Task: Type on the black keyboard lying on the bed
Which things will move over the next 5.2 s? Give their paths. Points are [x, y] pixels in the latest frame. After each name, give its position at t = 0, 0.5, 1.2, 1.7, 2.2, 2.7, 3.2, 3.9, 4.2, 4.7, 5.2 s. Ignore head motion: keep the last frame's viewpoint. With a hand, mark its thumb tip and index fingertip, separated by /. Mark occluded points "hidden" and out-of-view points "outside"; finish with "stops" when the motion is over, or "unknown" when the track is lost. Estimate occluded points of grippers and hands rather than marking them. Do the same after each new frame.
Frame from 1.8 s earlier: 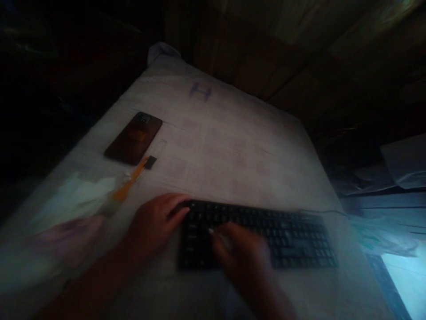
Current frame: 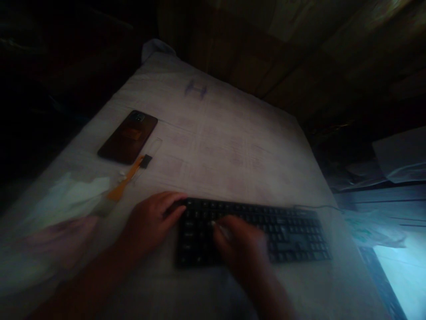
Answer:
small white cleaning tool: [222, 229] [221, 231] [231, 228] [229, 235] [230, 230] [229, 228] [241, 231] [237, 236] [237, 231] [236, 231] [282, 235]
right hand: [222, 226]/[216, 231] [220, 228]/[214, 234] [230, 226]/[224, 227] [228, 232]/[222, 236] [228, 228]/[224, 231] [227, 225]/[223, 227] [240, 227]/[234, 232] [236, 233]/[231, 238] [235, 229]/[231, 233] [235, 229]/[230, 233] [276, 231]/[271, 233]

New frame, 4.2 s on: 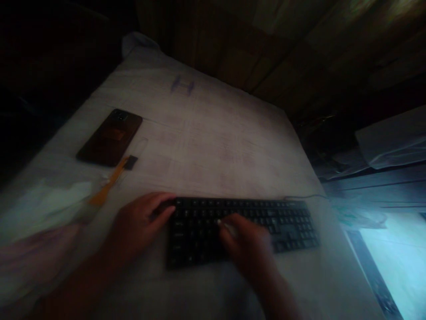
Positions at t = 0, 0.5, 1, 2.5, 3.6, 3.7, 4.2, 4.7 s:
small white cleaning tool: [228, 228] [227, 227] [272, 227] [236, 219] [236, 219] [236, 220] [236, 221] [257, 220]
left hand: [171, 206]/[174, 198] [171, 206]/[174, 197] [169, 206]/[173, 196] [195, 137]/[202, 136] [197, 137]/[202, 137] stops
right hand: [226, 226]/[222, 230] [226, 225]/[221, 230] [265, 224]/[261, 227] [238, 217]/[230, 221] [234, 214]/[231, 223] [233, 216]/[231, 224] [233, 216]/[231, 224] [251, 214]/[248, 220]

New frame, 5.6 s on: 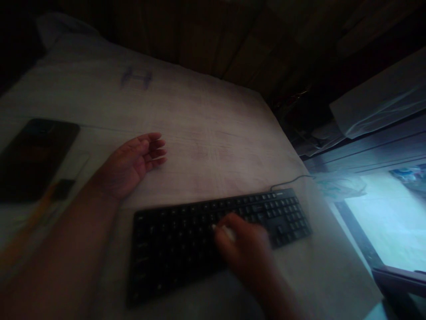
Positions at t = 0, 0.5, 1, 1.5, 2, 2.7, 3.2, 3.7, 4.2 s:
small white cleaning tool: [226, 231] [225, 230] [226, 235] [225, 232] [225, 233] [222, 229] [243, 230] [233, 229] [233, 230]
right hand: [222, 228]/[219, 235] [220, 226]/[218, 233] [222, 231]/[219, 239] [220, 228]/[217, 234] [221, 230]/[212, 232] [220, 227]/[213, 228] [238, 227]/[231, 226] [230, 227]/[223, 228] [229, 229]/[224, 232]

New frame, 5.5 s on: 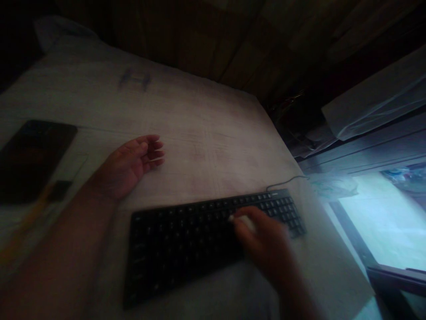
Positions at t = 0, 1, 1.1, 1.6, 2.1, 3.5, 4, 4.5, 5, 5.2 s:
small white cleaning tool: [244, 221] [238, 231] [237, 230] [237, 228] [236, 224] [243, 223] [256, 230] [251, 221] stops
right hand: [238, 219]/[233, 221] [234, 230]/[229, 232] [234, 228]/[229, 231] [233, 227]/[228, 229] [232, 223]/[228, 224] [239, 220]/[234, 223] [250, 227]/[245, 229] [247, 219]/[242, 221] [249, 226]/[242, 229] [247, 223]/[242, 225]

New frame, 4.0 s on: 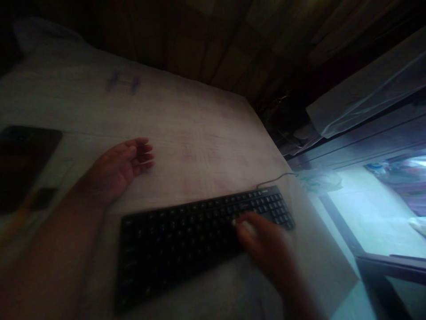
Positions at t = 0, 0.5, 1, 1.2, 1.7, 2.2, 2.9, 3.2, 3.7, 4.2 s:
small white cleaning tool: [246, 227] [242, 219] [242, 224] [242, 221] [261, 214] [248, 218] [252, 214] [281, 207] [255, 214] [255, 220]
right hand: [240, 224]/[236, 226] [238, 217]/[234, 219] [239, 223]/[234, 227] [238, 220]/[233, 223] [253, 213]/[248, 214] [245, 216]/[238, 217] [249, 211]/[242, 211] [274, 203]/[269, 203] [251, 211]/[246, 212] [252, 218]/[246, 220]

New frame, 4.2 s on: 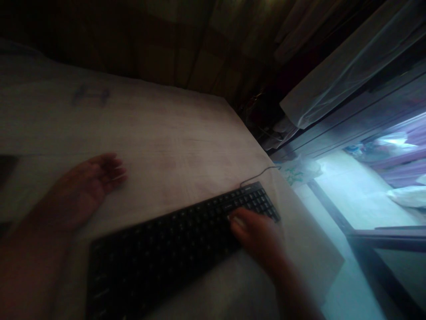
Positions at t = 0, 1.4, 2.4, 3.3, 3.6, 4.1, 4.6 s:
small white cleaning tool: [238, 221] [227, 230] [219, 234] [208, 238] [209, 238] [222, 232] [232, 227]
right hand: [235, 219]/[230, 222] [227, 230]/[219, 230] [220, 235]/[212, 235] [208, 240]/[201, 241] [209, 240]/[202, 240] [221, 233]/[216, 235] [225, 227]/[222, 228]

